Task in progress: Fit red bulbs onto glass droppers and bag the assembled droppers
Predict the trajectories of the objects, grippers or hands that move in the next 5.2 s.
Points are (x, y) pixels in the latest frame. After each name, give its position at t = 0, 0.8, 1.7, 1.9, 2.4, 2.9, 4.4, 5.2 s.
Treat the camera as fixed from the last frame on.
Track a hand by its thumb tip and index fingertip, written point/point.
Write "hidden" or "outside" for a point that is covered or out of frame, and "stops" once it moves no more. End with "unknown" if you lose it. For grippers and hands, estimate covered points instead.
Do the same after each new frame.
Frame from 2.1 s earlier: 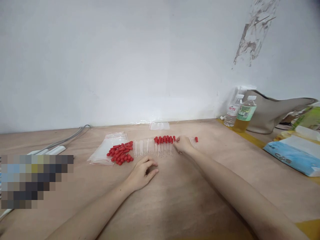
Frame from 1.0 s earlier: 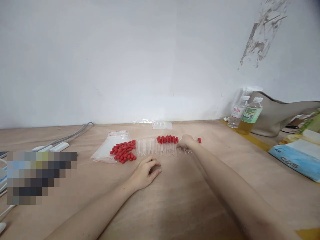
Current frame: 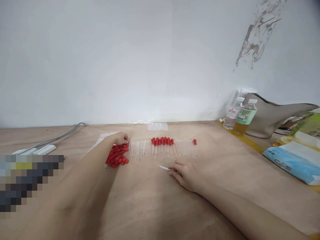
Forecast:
clear glass dropper tube: (166, 169) (167, 164) (164, 173) (163, 173) (161, 179) (176, 159) hidden hidden
red rubber bulb: hidden (150, 164) (153, 175) (152, 176) (152, 181) (168, 155) (172, 142) (172, 142)
left hand: (129, 143)/(127, 143) (153, 167)/(146, 169) (157, 176)/(159, 176) (157, 176)/(158, 178) (157, 181)/(158, 183) (152, 179)/(154, 165) (152, 174)/(152, 172) (126, 150)/(127, 150)
right hand: (172, 172)/(168, 170) (174, 166)/(171, 168) (169, 172)/(167, 174) (169, 172)/(166, 174) (166, 176)/(167, 183) (178, 159)/(178, 163) (176, 145)/(178, 150) (172, 172)/(167, 169)

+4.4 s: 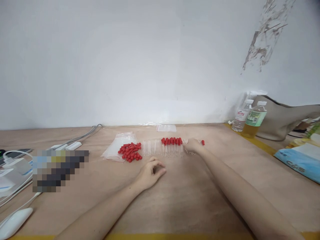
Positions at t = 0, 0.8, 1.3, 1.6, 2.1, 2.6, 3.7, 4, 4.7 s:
clear glass dropper tube: hidden (175, 163) (176, 162) (180, 157) (175, 160) (174, 161) (175, 168) (175, 170) (191, 145)
red rubber bulb: hidden hidden hidden (161, 154) (166, 161) (165, 159) (166, 168) (167, 170) (187, 139)
left hand: (164, 168)/(164, 167) (139, 148)/(140, 148) (145, 138)/(145, 137) (162, 153)/(163, 151) (168, 163)/(165, 158) (167, 161)/(167, 159) (170, 171)/(172, 169) (170, 172)/(172, 170) (169, 170)/(164, 174)
right hand: (185, 145)/(187, 149) (182, 168)/(177, 165) (183, 166)/(179, 164) (185, 162)/(182, 161) (180, 163)/(178, 164) (179, 164)/(177, 165) (179, 167)/(179, 172) (178, 169)/(179, 175) (189, 144)/(190, 149)

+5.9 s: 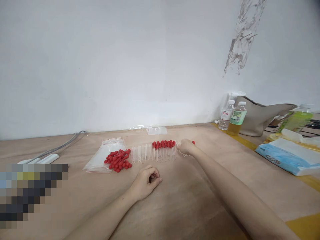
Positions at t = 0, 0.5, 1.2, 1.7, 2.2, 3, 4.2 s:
clear glass dropper tube: hidden (174, 166) (174, 165) (175, 165) (178, 158) (168, 170) (167, 179)
red rubber bulb: hidden hidden hidden hidden (156, 168) (158, 170) (160, 181)
left hand: (160, 179)/(158, 181) (149, 161)/(147, 165) (129, 149)/(125, 152) (126, 151)/(128, 152) (156, 168)/(157, 171) (161, 172)/(162, 174) (163, 181)/(164, 183)
right hand: (178, 150)/(180, 152) (178, 169)/(183, 169) (179, 167)/(182, 169) (178, 166)/(182, 169) (181, 160)/(182, 163) (173, 172)/(167, 171) (169, 175)/(172, 183)

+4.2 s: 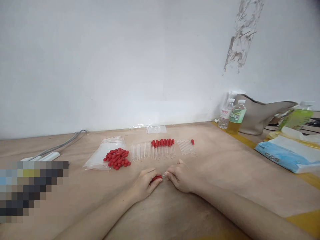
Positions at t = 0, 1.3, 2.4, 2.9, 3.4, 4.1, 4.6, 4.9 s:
clear glass dropper tube: (165, 176) (174, 148) hidden hidden hidden hidden hidden hidden
red rubber bulb: (158, 177) (172, 141) stops
clear glass dropper tube: hidden hidden (178, 149) (176, 153) (175, 156) (171, 162) (167, 165) (167, 169)
red rubber bulb: hidden hidden hidden hidden hidden (154, 164) (157, 166) (158, 169)
left hand: (161, 178)/(162, 181) (158, 172)/(158, 173) (146, 161)/(145, 164) (129, 159)/(128, 167) unknown
right hand: (167, 172)/(170, 181) (175, 146)/(177, 149) (182, 152)/(182, 153) (181, 160)/(177, 155) (181, 161)/(176, 158) (175, 164)/(175, 167) (172, 166)/(172, 171) (172, 169)/(171, 174)

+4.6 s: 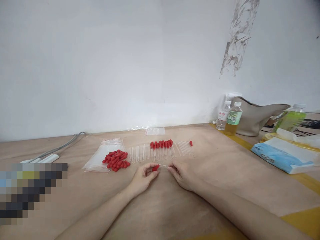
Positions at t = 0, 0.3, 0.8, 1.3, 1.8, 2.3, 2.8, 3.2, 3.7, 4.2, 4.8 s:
clear glass dropper tube: (166, 167) (166, 170) (166, 176) (165, 175) (182, 149) (175, 149) hidden hidden hidden hidden hidden
red rubber bulb: (155, 167) (157, 171) (157, 178) (157, 176) (178, 142) (173, 143) stops
left hand: (160, 172)/(160, 167) (159, 172)/(162, 173) (161, 178)/(163, 180) (160, 177)/(163, 175) (156, 176)/(157, 179) (157, 178)/(158, 180) (156, 179)/(156, 181) (156, 179)/(156, 181) (132, 162)/(133, 162) (125, 162)/(130, 162) (144, 168)/(150, 160)
right hand: (170, 168)/(170, 172) (170, 170)/(170, 175) (171, 176)/(173, 181) (169, 175)/(172, 180) (181, 148)/(182, 152) (175, 146)/(175, 149) (177, 146)/(179, 148) (178, 145)/(180, 149) (195, 147)/(193, 148) (195, 141)/(192, 143) (196, 138)/(192, 139)

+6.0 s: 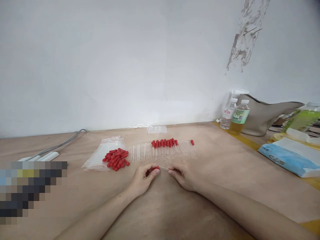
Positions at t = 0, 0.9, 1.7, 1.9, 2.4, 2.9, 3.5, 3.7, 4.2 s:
clear glass dropper tube: (166, 169) (166, 176) (180, 152) (181, 145) hidden hidden hidden hidden hidden
red rubber bulb: (156, 168) (157, 178) (174, 147) (178, 140) (176, 142) stops
clear glass dropper tube: hidden hidden hidden hidden hidden hidden (175, 152) (168, 160) (168, 161)
left hand: (159, 169)/(160, 172) (161, 177)/(161, 180) (157, 177)/(159, 166) (157, 177)/(159, 172) (156, 177)/(159, 175) (156, 177)/(159, 175) (132, 162)/(132, 162) (130, 163)/(130, 165) (127, 159)/(130, 160)
right hand: (171, 172)/(170, 175) (170, 174)/(173, 179) (178, 154)/(180, 159) (179, 143)/(179, 144) (181, 145)/(181, 146) (180, 149)/(181, 149) (175, 156)/(174, 157) (175, 166)/(170, 161) (175, 168)/(170, 165)

